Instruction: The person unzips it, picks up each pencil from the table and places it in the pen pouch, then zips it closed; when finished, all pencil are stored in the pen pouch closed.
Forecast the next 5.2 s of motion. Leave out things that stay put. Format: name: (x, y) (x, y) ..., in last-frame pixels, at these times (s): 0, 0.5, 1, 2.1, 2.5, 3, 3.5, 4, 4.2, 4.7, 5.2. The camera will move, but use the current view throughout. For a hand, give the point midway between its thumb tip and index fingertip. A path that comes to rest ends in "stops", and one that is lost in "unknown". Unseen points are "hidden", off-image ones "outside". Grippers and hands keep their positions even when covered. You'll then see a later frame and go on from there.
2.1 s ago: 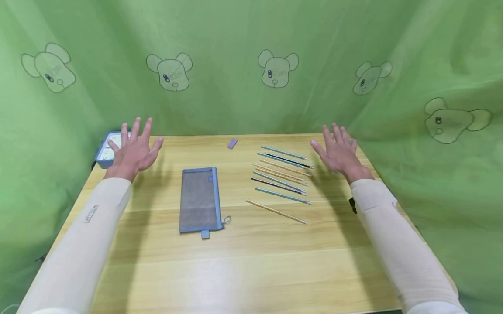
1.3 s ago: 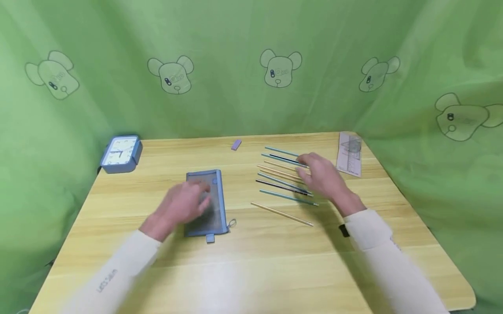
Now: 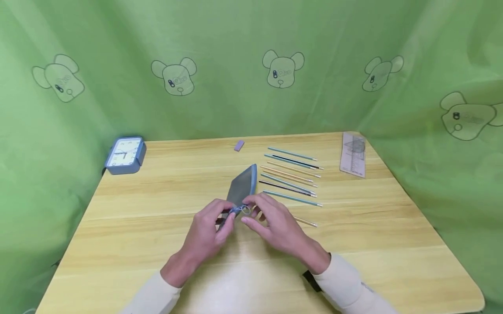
blue mesh zipper pouch: (240, 192) (241, 193) (248, 200) (249, 202) (248, 200) (237, 208) (236, 210) (229, 210) (229, 210) (227, 204) (229, 204)
left hand: (248, 212) (231, 212) (227, 213) (224, 216) (225, 217) (223, 217) (216, 216) (205, 215) (204, 215) (203, 211) (212, 212)
right hand: (255, 211) (239, 210) (230, 207) (233, 209) (236, 208) (245, 205) (263, 199) (284, 191) (287, 190) (280, 188) (250, 198)

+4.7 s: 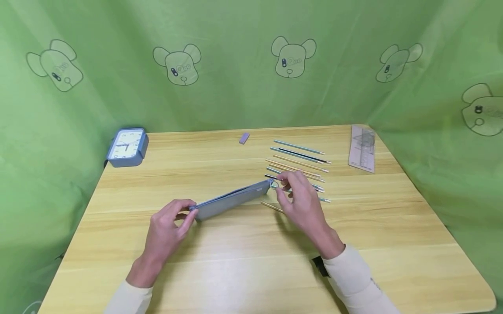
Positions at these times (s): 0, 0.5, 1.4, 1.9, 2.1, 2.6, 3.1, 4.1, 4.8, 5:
blue mesh zipper pouch: (233, 201) (235, 201) (234, 197) (229, 195) (226, 193) (220, 196) (219, 195) (216, 192) stops
yellow pencil: (273, 207) (273, 207) (273, 207) (273, 207) (273, 207) (273, 207) (273, 207) (280, 216) stops
left hand: (209, 208) (218, 209) (248, 196) (242, 191) (238, 188) (232, 188) (232, 189) (229, 187) stops
right hand: (288, 184) (258, 195) (252, 199) (253, 198) (253, 200) (250, 203) (275, 198) (292, 216) stops

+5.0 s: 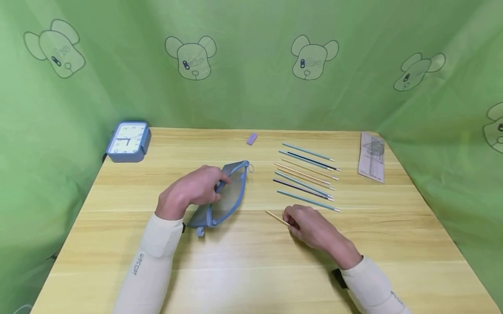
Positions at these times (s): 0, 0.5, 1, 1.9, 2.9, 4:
blue mesh zipper pouch: (224, 195) (224, 195) (224, 193) (224, 193) (228, 187) (232, 185)
yellow pencil: (290, 226) (286, 215) (263, 202) (240, 199) (234, 196) (238, 198)
left hand: (238, 190) (238, 189) (238, 187) (245, 190) (251, 180) (250, 179)
right hand: (299, 224) (294, 208) (272, 190) (252, 182) (249, 178) (247, 186)

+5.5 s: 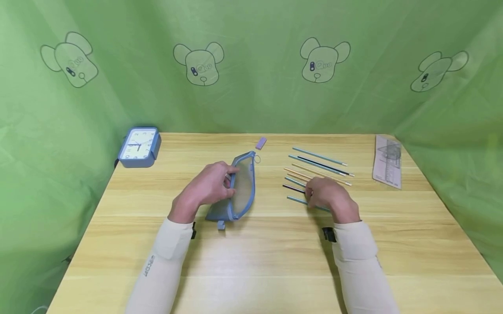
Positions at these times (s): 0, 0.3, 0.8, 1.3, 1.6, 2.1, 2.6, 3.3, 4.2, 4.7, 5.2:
blue mesh zipper pouch: (237, 188) (237, 188) (238, 188) (237, 188) (236, 187) (238, 186) (245, 191) (252, 191) (242, 185) stops
blue pencil: (303, 202) (306, 204) (294, 202) (286, 203) (278, 192) (269, 188) (257, 197) hidden hidden hidden hidden
black pencil: (296, 189) (296, 189) (296, 189) (296, 189) (296, 189) (296, 189) (296, 189) (296, 189) (296, 189) (309, 198) (308, 205)
left hand: (249, 180) (248, 180) (248, 180) (247, 180) (248, 180) (250, 179) (262, 185) (270, 186) (252, 178) stops
right hand: (322, 203) (325, 203) (310, 201) (294, 196) (290, 185) (281, 179) (270, 185) (272, 180) (316, 190) (321, 196) (318, 199)

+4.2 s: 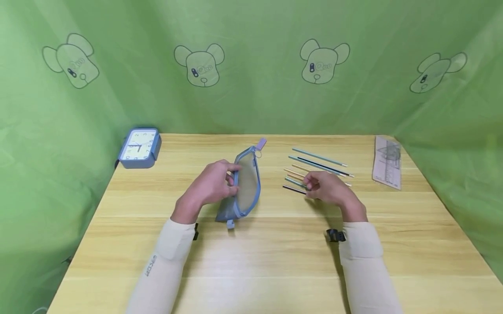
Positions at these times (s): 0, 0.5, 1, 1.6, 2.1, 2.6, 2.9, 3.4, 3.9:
blue mesh zipper pouch: (242, 186) (242, 186) (241, 186) (241, 186) (242, 187) (246, 190) (248, 194) (250, 192) (251, 187)
black pencil: (299, 191) (308, 195) (306, 201) (291, 206) (285, 193) (268, 199) (264, 197) (262, 201) (256, 185)
left hand: (252, 178) (252, 179) (252, 179) (252, 180) (253, 180) (258, 182) (267, 188) (275, 192) (265, 181)
right hand: (316, 191) (321, 197) (318, 199) (299, 199) (295, 187) (278, 190) (275, 188) (275, 186) (276, 180)

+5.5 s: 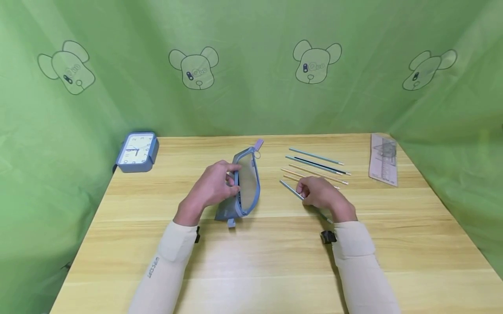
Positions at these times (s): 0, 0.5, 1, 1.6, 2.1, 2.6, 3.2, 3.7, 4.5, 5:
blue mesh zipper pouch: (242, 185) (242, 185) (243, 187) (249, 194) (250, 193) (248, 190) stops
blue pencil: (303, 199) (294, 200) (288, 184) (271, 201) hidden hidden hidden hidden hidden hidden
yellow pencil: (292, 178) (292, 178) (292, 178) (292, 178) (292, 178) (292, 178) (313, 186) (307, 188) (288, 202) (286, 184)
yellow pencil: (296, 174) (296, 174) (296, 174) (296, 174) (296, 174) (296, 174) (313, 183) (309, 184) (303, 183) (303, 183)
left hand: (253, 178) (253, 179) (255, 180) (267, 188) (270, 187) (260, 182) stops
right hand: (313, 198) (302, 196) (297, 181) (275, 189) (271, 185) (301, 180) (327, 188) (321, 190) (299, 198) (297, 181)

